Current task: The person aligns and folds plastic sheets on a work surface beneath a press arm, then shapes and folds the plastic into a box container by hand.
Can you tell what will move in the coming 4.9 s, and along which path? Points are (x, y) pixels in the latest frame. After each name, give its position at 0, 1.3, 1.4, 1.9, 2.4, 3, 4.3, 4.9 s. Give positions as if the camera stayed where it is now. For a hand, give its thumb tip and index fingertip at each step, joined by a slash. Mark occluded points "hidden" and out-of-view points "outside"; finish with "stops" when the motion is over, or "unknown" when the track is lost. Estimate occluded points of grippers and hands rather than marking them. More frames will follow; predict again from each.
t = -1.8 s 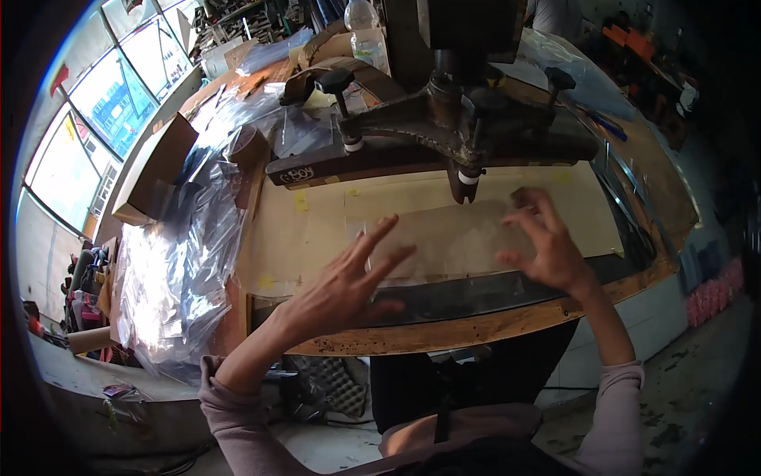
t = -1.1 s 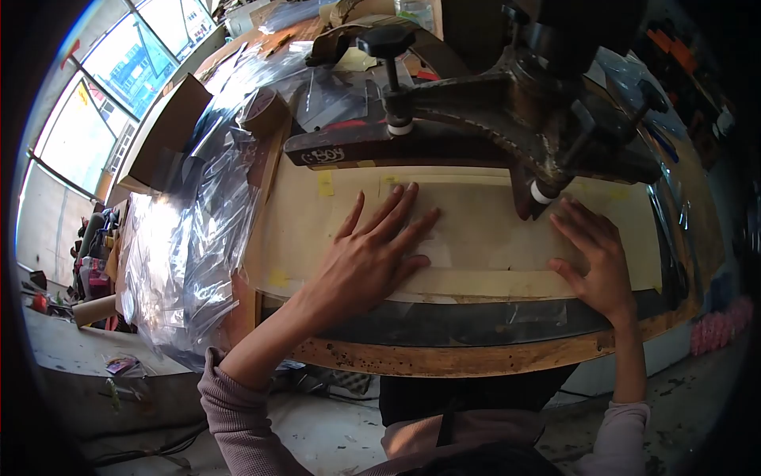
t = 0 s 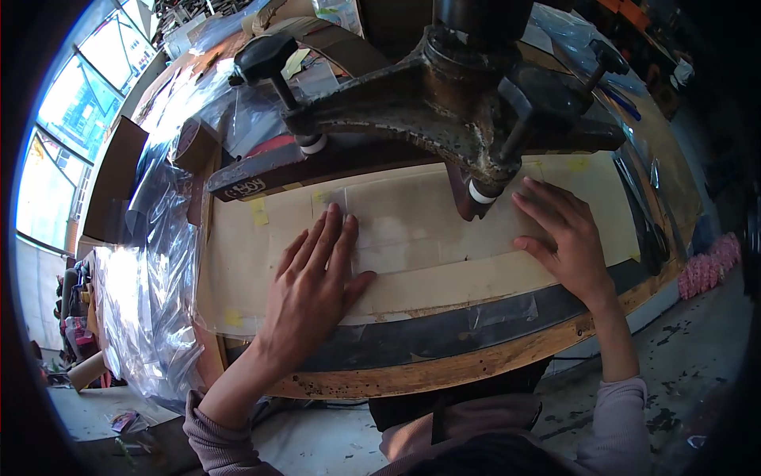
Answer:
left hand: (364, 275)/(349, 217) (363, 277)/(348, 218) (366, 276)/(347, 217) (363, 273)/(348, 215) (364, 273)/(348, 216) (363, 273)/(344, 218) (360, 304)/(363, 288) (356, 308)/(363, 285)
right hand: (516, 246)/(520, 196) (518, 245)/(519, 196) (518, 246)/(520, 196) (518, 245)/(523, 199) (516, 246)/(524, 199) (517, 247)/(521, 197) (534, 231)/(533, 202) (535, 231)/(532, 203)

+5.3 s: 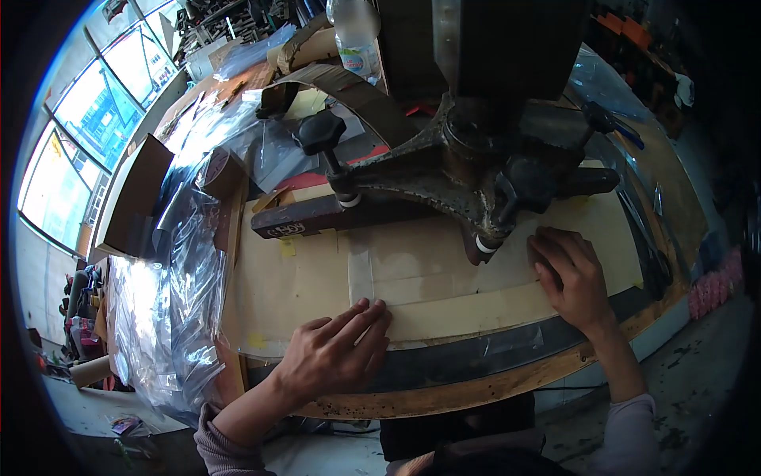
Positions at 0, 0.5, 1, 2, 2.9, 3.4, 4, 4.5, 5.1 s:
clear plastic sleeve: (447, 264) (449, 265) (453, 270) (454, 266) (463, 344) (440, 341) (429, 335) (427, 339) (433, 330)
left hand: (375, 336)/(384, 316) (377, 337)/(383, 317) (370, 330)/(378, 319) (346, 280)/(359, 274) (303, 338)/(305, 326) (550, 374)/(540, 316) (542, 370)/(510, 351) (528, 368)/(510, 353) (541, 371)/(542, 353)

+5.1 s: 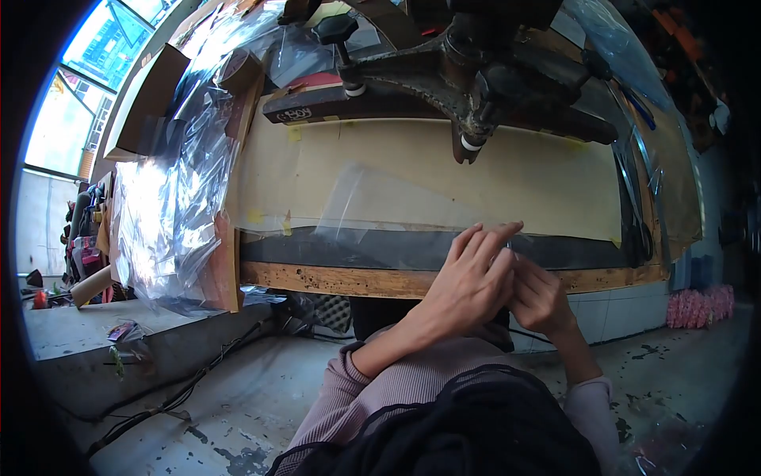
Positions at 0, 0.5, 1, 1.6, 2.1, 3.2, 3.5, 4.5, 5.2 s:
clear plastic sleeve: (414, 218) (438, 211) (417, 191) (393, 206) (396, 209) (442, 212) (468, 235) (448, 291) (463, 282)
left hand: (505, 278)/(508, 260) (524, 299)/(527, 281) (515, 319)/(524, 301) (456, 287)/(380, 217) (491, 308)/(398, 230) (456, 352)/(459, 348) (462, 358)/(465, 352) (418, 302)/(409, 173) (465, 305)/(434, 176)
right hand: (506, 295)/(501, 277) (447, 248)/(431, 216) (440, 250)/(428, 211) (409, 296)/(411, 245) (422, 284)/(411, 222) (457, 289)/(461, 192) (475, 299)/(468, 203) (411, 295)/(425, 260) (428, 281)/(448, 243)

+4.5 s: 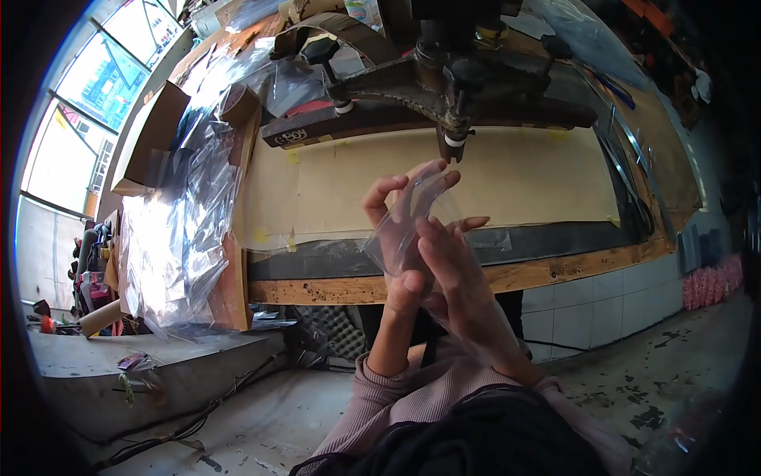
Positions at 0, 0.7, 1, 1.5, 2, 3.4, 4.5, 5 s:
clear plastic sleeve: (446, 271) (460, 261) (459, 255) (452, 265) (451, 270) stops
left hand: (414, 271)/(396, 168) (461, 273)/(420, 169) (448, 273)/(427, 171) (430, 287)/(432, 212) (431, 282)/(421, 223) (456, 301)/(421, 240) (435, 289)/(419, 217) (427, 267)/(405, 219)
right hand: (414, 290)/(419, 242) (428, 271)/(440, 227) (427, 273)/(444, 222) (423, 286)/(432, 238) (432, 282)/(420, 247) (416, 301)/(427, 248) (411, 283)/(430, 241) (416, 275)/(423, 233)

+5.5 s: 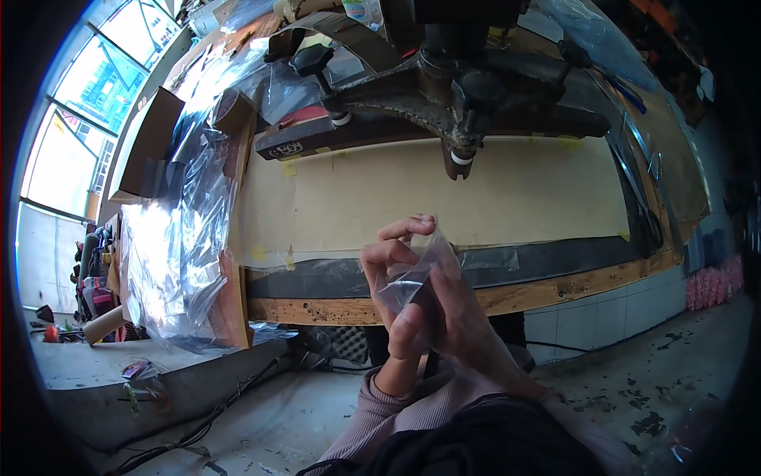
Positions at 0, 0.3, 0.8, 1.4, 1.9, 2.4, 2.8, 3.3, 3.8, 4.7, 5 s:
clear plastic sleeve: (452, 309) (451, 312) (445, 308) (451, 311) (455, 310) (454, 300) (456, 300) (457, 300) (467, 301) (460, 293) (472, 303)
left hand: (417, 310)/(402, 247) (413, 322)/(400, 258) (410, 317)/(389, 263) (411, 310)/(413, 238) (422, 310)/(421, 245) (416, 305)/(406, 256) (414, 312)/(413, 257) (427, 290)/(420, 235) (450, 288)/(445, 231) (393, 274)/(404, 205) (423, 284)/(396, 231)
right hand: (411, 300)/(421, 254) (411, 315)/(417, 274) (406, 310)/(432, 260) (421, 310)/(413, 273) (424, 308)/(424, 271) (443, 297)/(437, 254) (442, 300)/(436, 259) (436, 306)/(420, 259) (426, 300)/(432, 244) (437, 310)/(407, 279) (451, 312)/(413, 287)

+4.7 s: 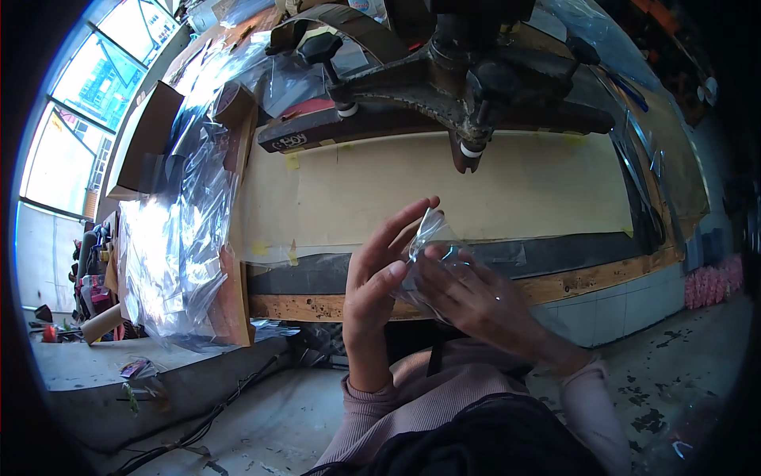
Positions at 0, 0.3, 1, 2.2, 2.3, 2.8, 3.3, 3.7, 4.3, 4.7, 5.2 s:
clear plastic sleeve: (470, 288) (482, 298) (491, 323) (607, 227) (554, 276) (530, 308) (455, 271) (593, 244) (549, 230) (542, 220) (538, 206)
left hand: (405, 268)/(413, 197) (434, 278)/(405, 224) (408, 287)/(417, 271) (393, 238)/(395, 226) (494, 270)/(468, 227) (415, 288)/(429, 281) (341, 255)/(358, 245) (494, 231)/(512, 230) (456, 225)/(440, 205) (461, 245)/(452, 232) (457, 232)/(442, 209)
right hand: (444, 305)/(415, 274) (459, 308)/(421, 282) (467, 314)/(436, 291) (588, 245)/(574, 219) (543, 293)/(521, 275) (541, 309)/(512, 297) (640, 260)/(639, 238) (383, 414)/(350, 393) (481, 280)/(487, 215) (479, 289)/(476, 217) (489, 277)/(473, 206)

